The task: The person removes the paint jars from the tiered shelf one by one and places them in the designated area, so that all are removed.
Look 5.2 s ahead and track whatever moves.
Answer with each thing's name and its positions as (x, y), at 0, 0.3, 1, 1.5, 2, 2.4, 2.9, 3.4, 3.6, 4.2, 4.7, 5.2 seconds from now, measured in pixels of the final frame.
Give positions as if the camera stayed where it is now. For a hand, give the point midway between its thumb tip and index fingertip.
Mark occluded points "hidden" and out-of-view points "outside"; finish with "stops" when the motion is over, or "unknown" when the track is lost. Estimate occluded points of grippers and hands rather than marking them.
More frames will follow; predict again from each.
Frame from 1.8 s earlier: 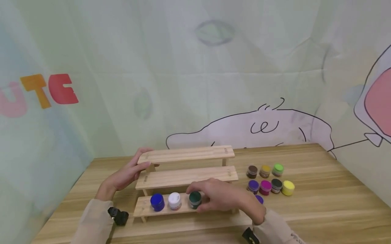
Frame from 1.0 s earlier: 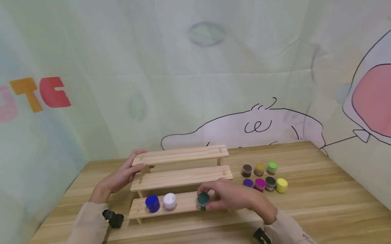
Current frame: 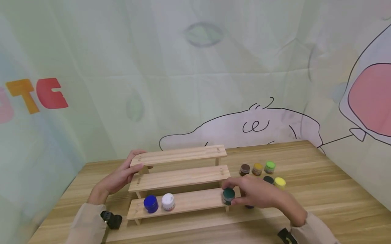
dark green paint jar: (229, 196) (236, 196) (252, 199) (263, 197) (267, 199) (267, 202) stops
right hand: (218, 195) (225, 195) (241, 198) (251, 197) (256, 199) (257, 202) (257, 202) (256, 200) (255, 199) (245, 194) (220, 189) (196, 194)

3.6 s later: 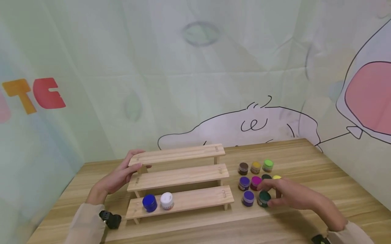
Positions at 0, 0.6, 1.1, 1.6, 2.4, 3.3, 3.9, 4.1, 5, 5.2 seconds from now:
white paint jar: (167, 200) (167, 200) (167, 200) (167, 200) (167, 200) (167, 200) (174, 203) (178, 205) (217, 198) (222, 196)
right hand: (253, 197) (244, 193) (219, 188) (195, 193) (175, 199) (154, 199) (162, 206) (166, 207) (205, 200) (210, 199)

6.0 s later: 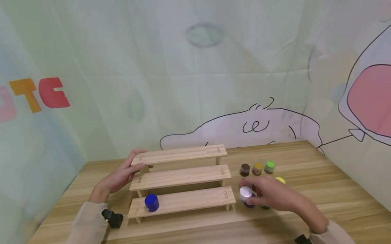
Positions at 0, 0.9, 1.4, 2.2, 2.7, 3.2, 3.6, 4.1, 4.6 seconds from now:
white paint jar: (246, 194) (268, 193) (275, 194) (281, 199) stops
right hand: (234, 194) (255, 193) (263, 193) (270, 199) (269, 199) (266, 194) (246, 191) (221, 188) (197, 189)

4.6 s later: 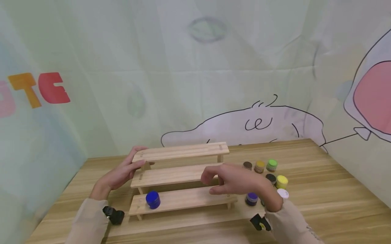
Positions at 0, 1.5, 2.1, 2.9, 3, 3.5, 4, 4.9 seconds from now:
blue paint jar: (153, 199) (153, 199) (153, 199) (153, 199) (153, 199) (153, 201) (168, 200) (198, 193)
right hand: (199, 187) (166, 198) (159, 201) (154, 200) (151, 199) (145, 200) (160, 199) (189, 192)

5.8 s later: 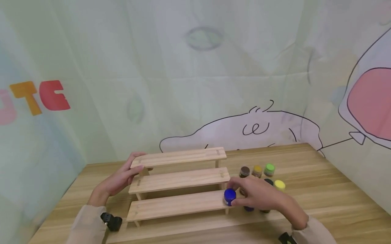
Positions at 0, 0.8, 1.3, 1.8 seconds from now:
blue paint jar: (230, 197) (274, 180) (290, 182) (294, 189)
right hand: (220, 195) (263, 179) (280, 181) (284, 187)

